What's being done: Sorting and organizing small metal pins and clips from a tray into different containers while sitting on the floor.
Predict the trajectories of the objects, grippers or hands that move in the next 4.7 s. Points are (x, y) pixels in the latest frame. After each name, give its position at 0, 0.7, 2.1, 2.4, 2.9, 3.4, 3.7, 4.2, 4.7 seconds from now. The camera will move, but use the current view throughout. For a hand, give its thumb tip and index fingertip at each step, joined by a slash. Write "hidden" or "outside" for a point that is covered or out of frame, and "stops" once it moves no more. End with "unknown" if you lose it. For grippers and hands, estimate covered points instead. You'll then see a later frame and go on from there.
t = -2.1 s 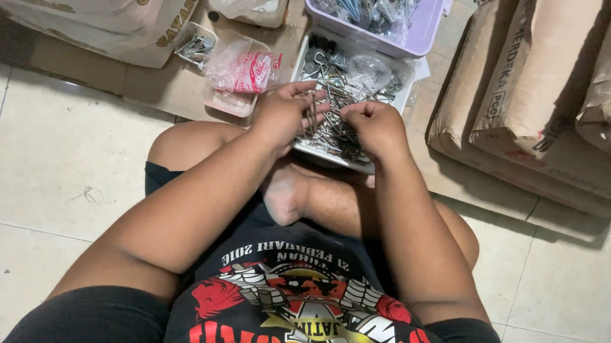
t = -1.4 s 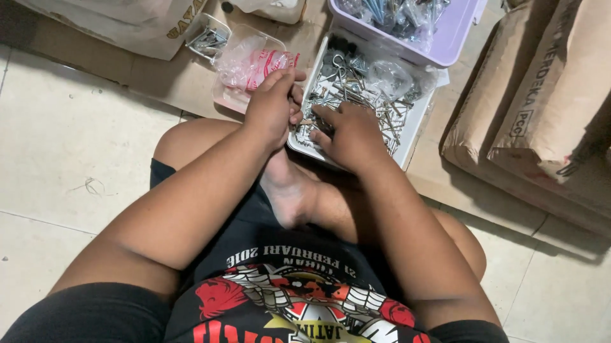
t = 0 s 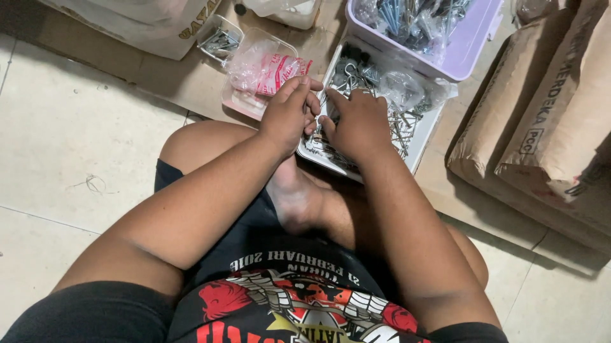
left hand: (303, 80)/(319, 86) (297, 75)/(311, 77) (301, 85)/(313, 82) (301, 87)/(313, 83) (302, 87)/(314, 87) (305, 87)/(317, 87) (308, 84)/(318, 86) (312, 87)/(321, 83) (348, 129)/(359, 112)
right hand: (324, 120)/(331, 94) (332, 110)/(331, 87) (335, 140)/(342, 134) (318, 127)/(323, 114) (328, 123)/(330, 116) (325, 114)/(328, 111) (325, 113)/(331, 112) (370, 6)/outside outside

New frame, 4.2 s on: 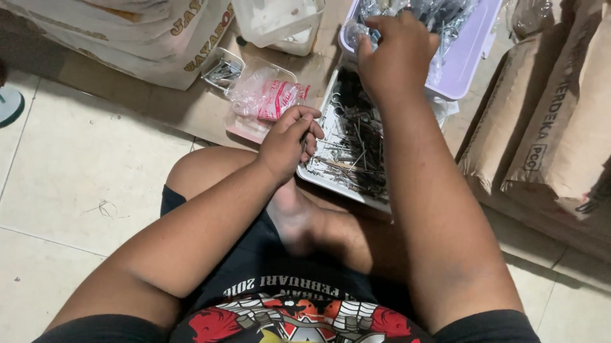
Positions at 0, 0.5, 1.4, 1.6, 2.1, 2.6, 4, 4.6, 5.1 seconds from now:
small clear plastic bag: hidden (404, 19) (376, 167) (373, 174) (376, 171) (374, 175) (376, 166) (376, 167) (386, 168)
left hand: (308, 119)/(317, 115) (345, 159)/(355, 141) (368, 174)/(371, 158) (370, 178)/(372, 164) (365, 174)/(371, 166) (366, 178)/(374, 163) (368, 166)/(374, 158) (364, 167)/(374, 160) (366, 167)/(379, 163)
right hand: (362, 42)/(369, 27) (396, 24)/(403, 19) (379, 167)/(381, 160) (374, 173)/(376, 163) (374, 177)/(378, 166) (377, 175)/(380, 171) (380, 172)/(380, 166) (380, 173)/(381, 167) (391, 168)/(390, 163)

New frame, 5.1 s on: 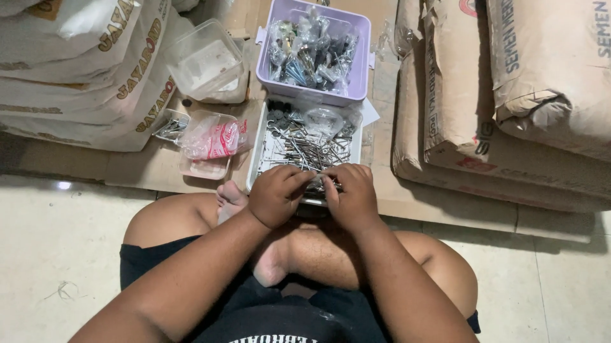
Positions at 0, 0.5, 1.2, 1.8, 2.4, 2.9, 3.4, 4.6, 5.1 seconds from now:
small clear plastic bag: (320, 178) (308, 179) (312, 176) (304, 170) (308, 175) stops
left hand: (303, 183)/(311, 175) (306, 186)/(301, 185) (308, 179)/(308, 170) (296, 173)/(296, 166) (298, 174)/(294, 168) (297, 175)/(294, 167) (298, 176)/(297, 174) (299, 172)/(305, 171) (302, 180)/(299, 178)
right hand: (324, 178)/(323, 174) (310, 184)/(314, 175) (319, 181)/(319, 172) (312, 180)/(311, 173) (315, 181)/(316, 170) (313, 182)/(311, 176) (314, 180)/(310, 178) stops

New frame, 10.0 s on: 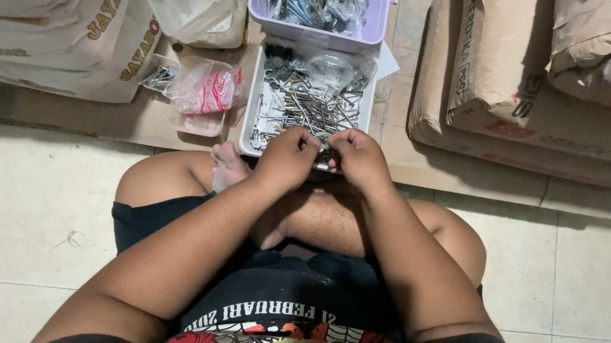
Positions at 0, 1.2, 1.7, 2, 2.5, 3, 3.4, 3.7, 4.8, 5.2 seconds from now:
small clear plastic bag: (323, 145) (262, 85) (263, 67) stops
left hand: (314, 146)/(314, 149) (254, 99)/(256, 93) (257, 104)/(259, 97) (247, 110)/(254, 105) (251, 113)/(261, 104) (249, 114)/(261, 105) (249, 113)/(260, 103) (254, 116)/(263, 104) (261, 110)/(260, 87) (260, 103)/(259, 87)
right hand: (336, 141)/(330, 142) (280, 93)/(277, 95) (282, 116)/(283, 107) (278, 134)/(280, 123) (271, 134)/(275, 120) (271, 134)/(276, 127) (270, 134)/(273, 117) (269, 127)/(271, 117) (266, 70)/(273, 70) (281, 71)/(286, 71)

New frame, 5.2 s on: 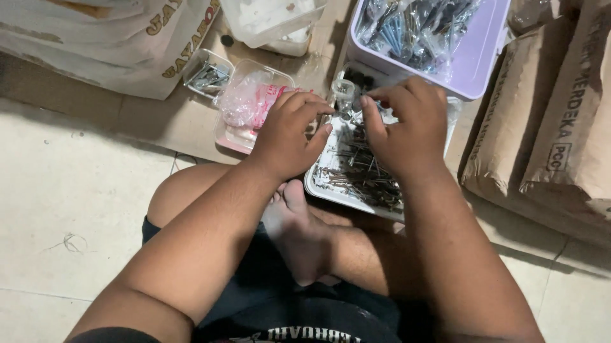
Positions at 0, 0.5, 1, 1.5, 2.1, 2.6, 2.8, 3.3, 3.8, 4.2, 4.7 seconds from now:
left hand: (328, 126)/(332, 110) (336, 133)/(338, 116) (355, 155)/(354, 142) (349, 166)/(345, 156) (348, 157)/(340, 157) (350, 157)/(348, 156) (354, 159)/(354, 156) (372, 157)/(365, 150) (370, 173)/(366, 167) (374, 167)/(373, 158) (379, 170)/(382, 160)
right hand: (366, 99)/(373, 99) (409, 169)/(414, 167) (399, 172)/(405, 168) (402, 171)/(409, 166) (400, 173)/(406, 168) (401, 171)/(408, 167) (402, 171)/(409, 167) (409, 166)/(413, 162) (386, 173)/(388, 160) (393, 163)/(392, 154) (394, 163)/(392, 157)

